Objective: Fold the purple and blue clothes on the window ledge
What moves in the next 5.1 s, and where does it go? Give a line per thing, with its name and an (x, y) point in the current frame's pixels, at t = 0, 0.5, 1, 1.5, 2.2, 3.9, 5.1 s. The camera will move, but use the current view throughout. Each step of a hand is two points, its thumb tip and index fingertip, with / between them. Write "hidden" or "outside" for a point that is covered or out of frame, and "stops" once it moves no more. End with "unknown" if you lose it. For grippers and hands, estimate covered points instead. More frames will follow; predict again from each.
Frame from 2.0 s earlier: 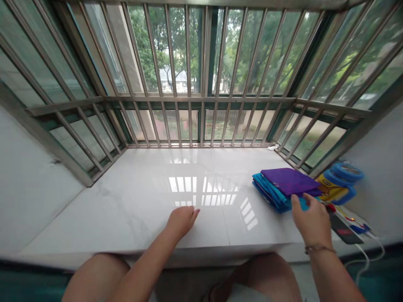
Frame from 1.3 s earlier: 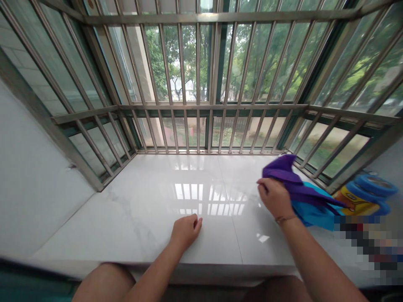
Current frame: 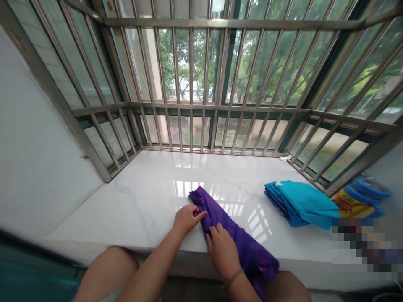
purple shirt: (232, 232) (223, 226) (218, 225) (216, 225) (217, 224) hidden hidden
left hand: (204, 211)/(197, 217) (197, 206)/(196, 215) (192, 202)/(191, 211) (199, 208)/(193, 216) (192, 201)/(192, 208) (173, 195)/(173, 200) unknown
right hand: (211, 235)/(209, 234) (203, 223)/(202, 225) (226, 206)/(219, 206) (224, 207)/(220, 209) (230, 215)/(230, 215) unknown

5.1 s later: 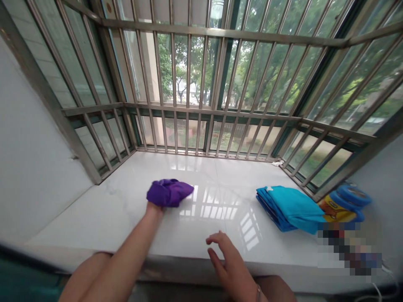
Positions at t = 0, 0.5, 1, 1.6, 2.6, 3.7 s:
turquoise shirt with red star badge: (295, 206) (295, 206) (292, 199) (213, 209) (218, 223) (204, 223)
right hand: (211, 251)/(207, 244) (283, 223)/(288, 221) (293, 210)/(296, 206) (190, 230)/(186, 222) (211, 236)/(216, 218) (220, 234)/(222, 225)

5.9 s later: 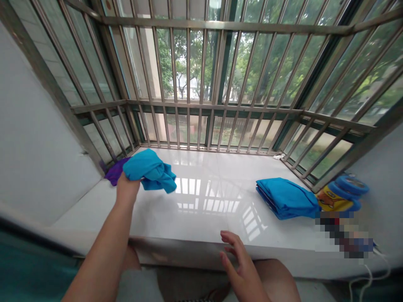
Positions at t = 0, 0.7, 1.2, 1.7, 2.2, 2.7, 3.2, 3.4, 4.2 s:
blue shirt with white print: (288, 195) (288, 195) (288, 195) (288, 195) (288, 195) (288, 195) (288, 194) (281, 189) (203, 187)
right hand: (224, 253)/(222, 235) (263, 215)/(263, 214) (264, 217)/(265, 216) (264, 216)/(264, 215) (269, 212)/(271, 217) unknown

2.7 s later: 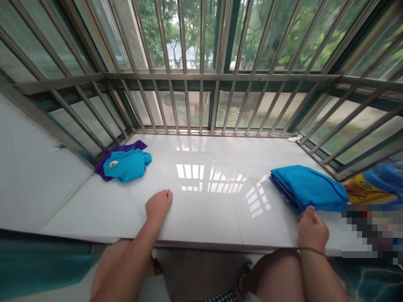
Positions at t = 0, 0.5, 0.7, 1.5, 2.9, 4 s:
blue shirt with white print: (309, 185) (309, 185) (304, 181) (207, 178) (212, 175) (207, 172)
left hand: (168, 191)/(167, 198) (169, 190)/(168, 197) (179, 187)/(178, 192) (190, 155)/(199, 157) (190, 155)/(189, 159) (172, 154)/(172, 155)

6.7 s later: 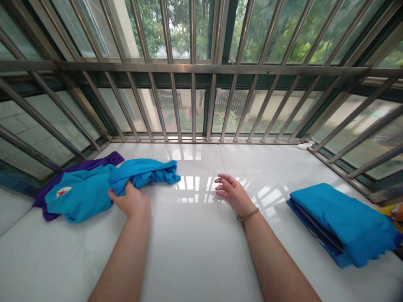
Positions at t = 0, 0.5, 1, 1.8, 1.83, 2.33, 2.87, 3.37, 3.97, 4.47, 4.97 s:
blue shirt with white print: (142, 174) (130, 175) stops
blue shirt with white logo: (344, 220) (344, 220) (344, 220) (210, 179) (210, 179) (209, 185) (201, 201) (207, 204) (228, 190) (223, 198) (221, 191)
left hand: (131, 178)/(119, 181) (156, 174)/(133, 170) (164, 173)/(163, 173) (194, 201)/(201, 188) (194, 200)/(200, 189) (192, 190)/(192, 187) (185, 183)/(179, 181) (195, 195)/(198, 190) (186, 180)/(190, 180) (203, 216)/(203, 204) (169, 173)/(168, 177)
right hand: (222, 179)/(220, 176) (295, 187)/(273, 182) (299, 189)/(281, 184) (228, 181)/(217, 202) (232, 177)/(220, 197) (228, 182)/(231, 187) (218, 183)/(219, 192) (218, 186)/(217, 179) (245, 178)/(225, 178) (250, 172)/(244, 170) (218, 190)/(224, 175)

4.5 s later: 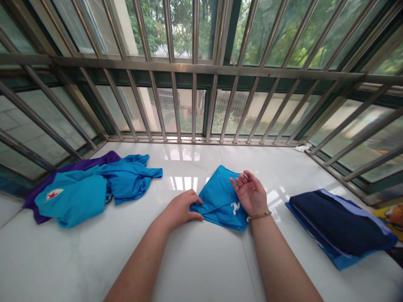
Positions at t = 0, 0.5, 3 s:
blue shirt with white logo: (222, 200) (220, 193) (201, 198)
left hand: (203, 218)/(202, 206) (169, 174)/(167, 178) unknown
right hand: (251, 174)/(245, 172) (218, 192)/(224, 176) (240, 173)/(238, 171)

